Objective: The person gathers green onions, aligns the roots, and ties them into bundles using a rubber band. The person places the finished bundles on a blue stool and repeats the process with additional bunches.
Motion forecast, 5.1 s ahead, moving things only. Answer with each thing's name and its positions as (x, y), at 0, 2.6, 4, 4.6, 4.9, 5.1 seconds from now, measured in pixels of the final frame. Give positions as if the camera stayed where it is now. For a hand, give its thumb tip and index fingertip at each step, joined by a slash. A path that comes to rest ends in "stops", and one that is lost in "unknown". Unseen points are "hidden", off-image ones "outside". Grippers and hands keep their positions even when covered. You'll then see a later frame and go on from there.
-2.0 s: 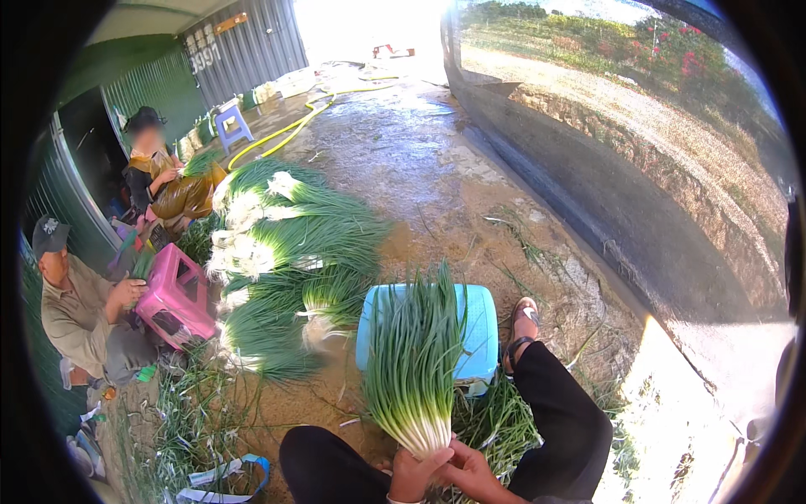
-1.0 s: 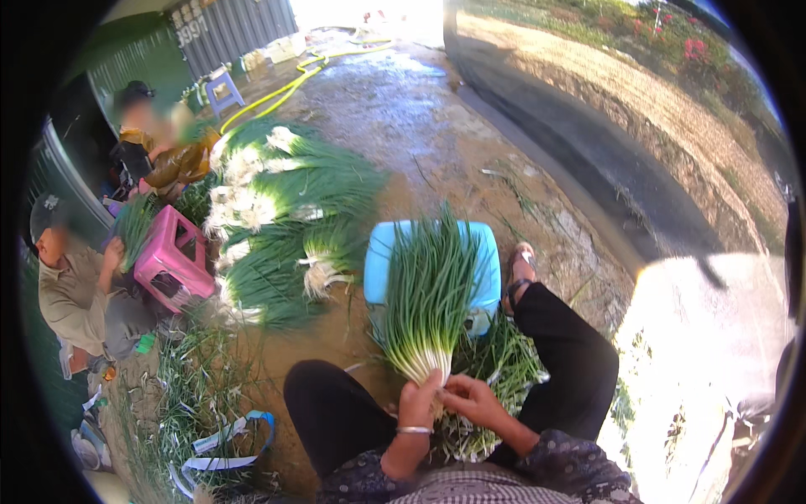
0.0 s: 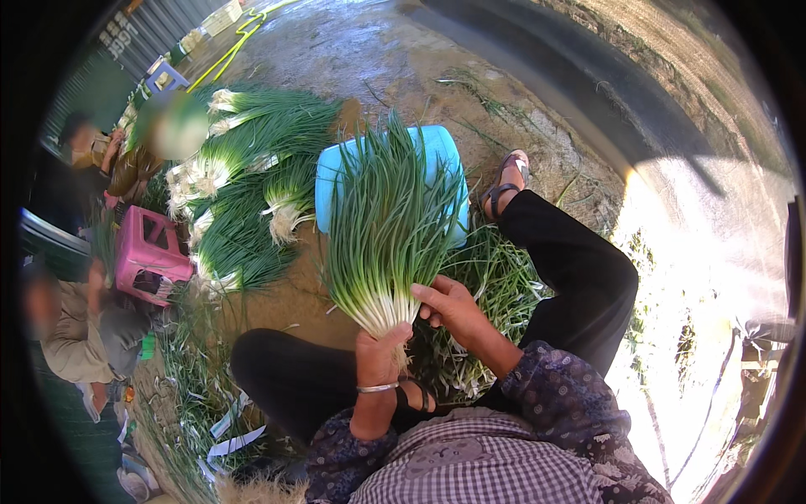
large bunch of green onions: (383, 246) (361, 263) (363, 256) (369, 260) stops
left hand: (402, 326)/(394, 306) (377, 318)/(360, 299) (381, 320)/(367, 297) (370, 317)/(365, 306) (364, 316)/(360, 305) (371, 321)/(362, 308)
right hand: (416, 287)/(420, 294) (468, 242)/(471, 250) (427, 332)/(421, 320) (391, 262)/(391, 265) (411, 270)/(416, 280) (422, 269)/(422, 276)

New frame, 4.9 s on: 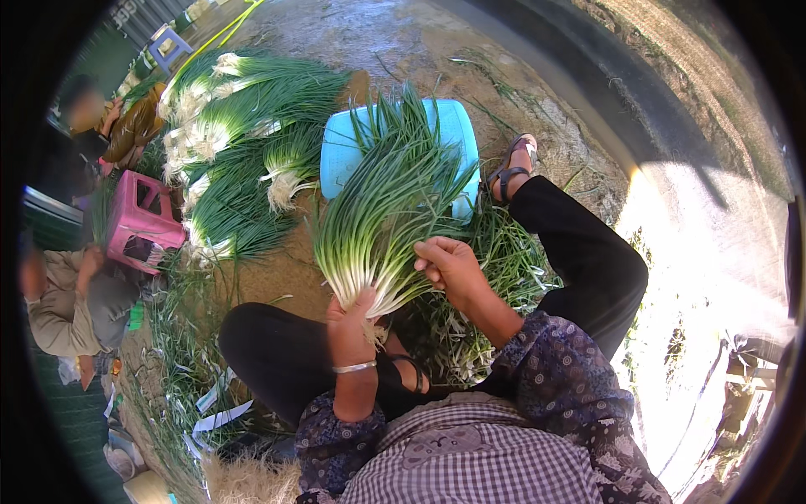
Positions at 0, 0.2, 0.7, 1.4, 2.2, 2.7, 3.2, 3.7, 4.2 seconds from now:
large bunch of green onions: (378, 233) (377, 234) (378, 237) (372, 238) (372, 232) (381, 238) (377, 238) (376, 235) (388, 250)
left hand: (366, 288)/(362, 276) (372, 294)/(364, 280) (376, 295)/(365, 282) (382, 292)/(368, 280) (379, 288)/(367, 277) (384, 291)/(374, 280) (366, 291)/(363, 280) (373, 291)/(368, 282) (381, 289)/(376, 282)
right hand: (418, 242)/(423, 254) (430, 242)/(429, 250) (492, 243)/(497, 245) (406, 274)/(408, 264) (423, 243)/(424, 242) (499, 253)/(506, 249) (411, 285)/(407, 263) (406, 258)/(404, 245) (433, 354)/(430, 340)

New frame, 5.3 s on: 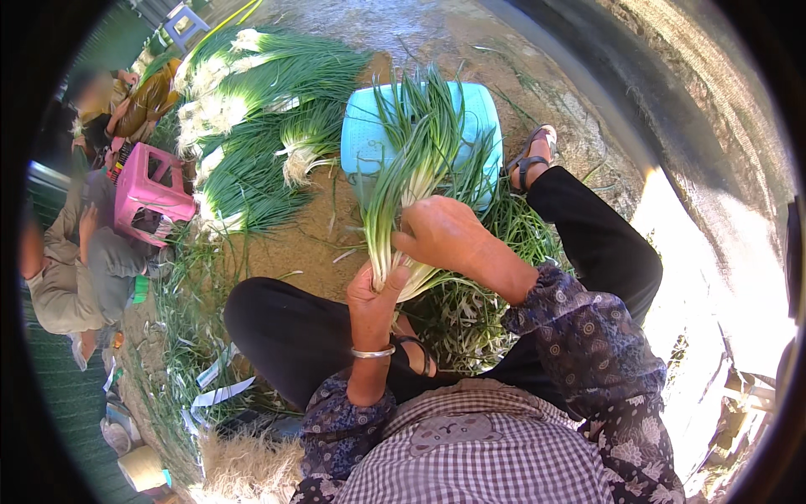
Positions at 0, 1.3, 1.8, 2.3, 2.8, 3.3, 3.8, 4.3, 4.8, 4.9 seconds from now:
large bunch of green onions: (395, 212) (414, 213) (383, 209) (365, 28) (426, 173) (419, 203) stops
single thin green onion stalk: hidden hidden hidden hidden hidden hidden hidden (465, 261) (488, 294) (540, 271)
left hand: (404, 269)/(401, 258) (401, 268)/(407, 258) (323, 232)/(319, 211) (372, 120)/(360, 81) (409, 237)/(432, 244) (430, 278)/(433, 265) (416, 279)/(418, 263) (432, 282)/(426, 268) (436, 274)/(432, 264) (433, 274)/(429, 265)
right hand: (405, 234)/(419, 233) (413, 226)/(416, 240) (479, 352)/(490, 346) (456, 229)/(430, 221) (437, 262)/(429, 261) (454, 273)/(463, 271) (461, 256)/(465, 257) (464, 278)/(468, 285) (508, 286)/(510, 292) (571, 254)/(566, 259)

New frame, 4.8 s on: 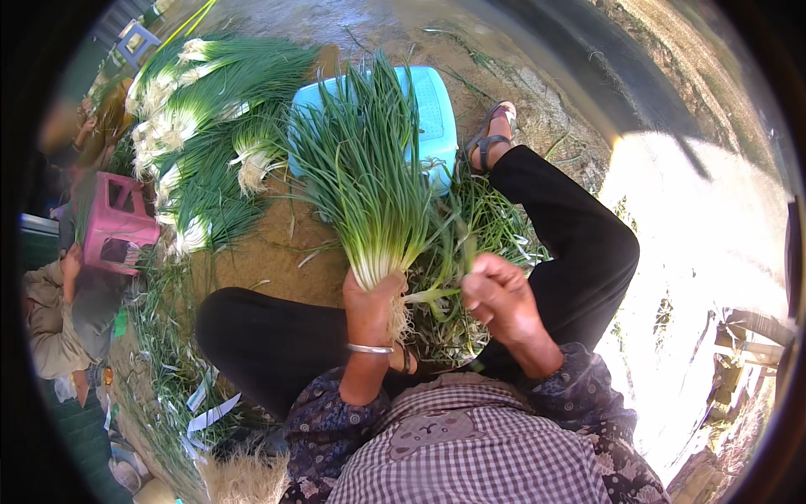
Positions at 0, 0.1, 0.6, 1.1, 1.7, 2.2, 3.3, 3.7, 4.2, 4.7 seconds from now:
large bunch of green onions: (373, 199) (370, 201) (371, 201) (379, 209) (366, 209) (372, 219) (364, 222) (364, 214) (381, 228) (378, 231)
single thin green onion stalk: (451, 287) (504, 257) hidden hidden hidden hidden hidden hidden hidden hidden
left hand: (398, 271)/(392, 260) (395, 271)/(389, 262) (387, 276)/(387, 264) (405, 285)/(397, 274) (370, 275)/(380, 273) (377, 282)/(381, 275) (371, 280)/(368, 276) (366, 276)/(367, 272) (362, 272)/(382, 273) (359, 272)/(377, 275)
right hand: (472, 276)/(475, 283) (537, 235)/(531, 241) (451, 265)/(459, 240) (451, 284)/(455, 282) (423, 276)/(420, 264) (407, 242)/(410, 236) (495, 205)/(494, 196) (440, 266)/(443, 261) (409, 261)/(407, 249) (431, 221)/(438, 221)

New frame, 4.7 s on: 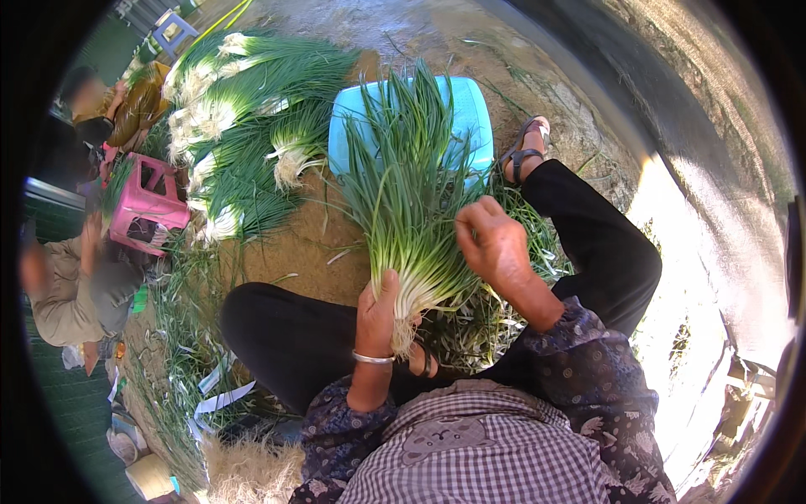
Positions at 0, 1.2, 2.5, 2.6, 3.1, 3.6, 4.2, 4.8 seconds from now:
large bunch of green onions: (413, 233) (406, 212) (416, 233) (410, 236) (417, 235) (412, 230) (416, 227) (417, 184)
left hand: (391, 271)/(409, 275) (415, 278)/(410, 268) (386, 281)/(402, 278) (384, 283)/(399, 281) (404, 290)/(407, 286) (399, 290)/(406, 290) (399, 293)/(401, 286) (404, 270)/(284, 158)
right hand: (465, 227)/(472, 227) (401, 236)/(406, 239) (441, 273)/(437, 258) (438, 271)/(434, 257) (428, 244)/(431, 248) (435, 253)/(436, 258) (474, 322)/(493, 271) (374, 213)/(364, 139)

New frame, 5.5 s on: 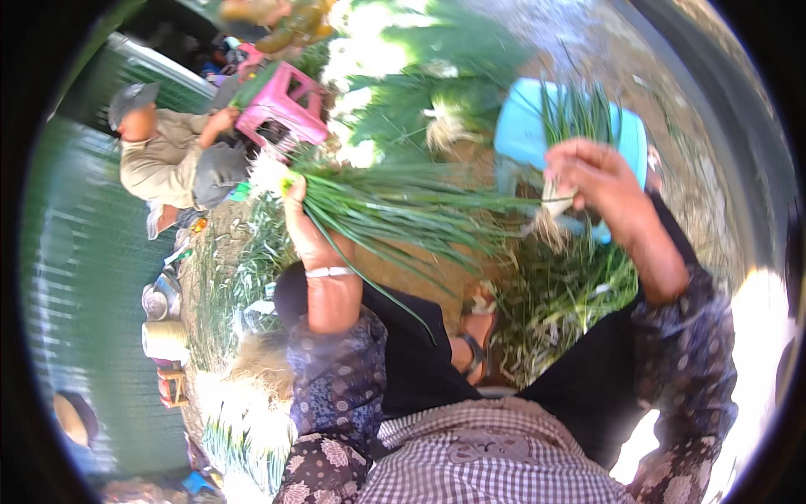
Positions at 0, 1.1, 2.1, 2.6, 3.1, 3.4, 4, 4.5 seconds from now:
large bunch of green onions: (371, 202) (350, 217) (367, 217) (373, 216) (361, 223) (380, 222) (377, 221) (315, 198)
left hand: (294, 178)/(320, 161) (280, 201)/(316, 172) (296, 206)/(349, 170) (307, 199)/(355, 170) (282, 211)/(321, 183) (289, 209)/(333, 177) (283, 208)/(329, 179) (238, 223)/(265, 186)
right hand: (554, 163)/(545, 162) (521, 326)/(523, 319) (412, 269)/(415, 266) (411, 268)/(420, 273) (519, 344)/(528, 331) (485, 253)/(489, 244) (461, 280)/(451, 255) (523, 260)/(537, 251)

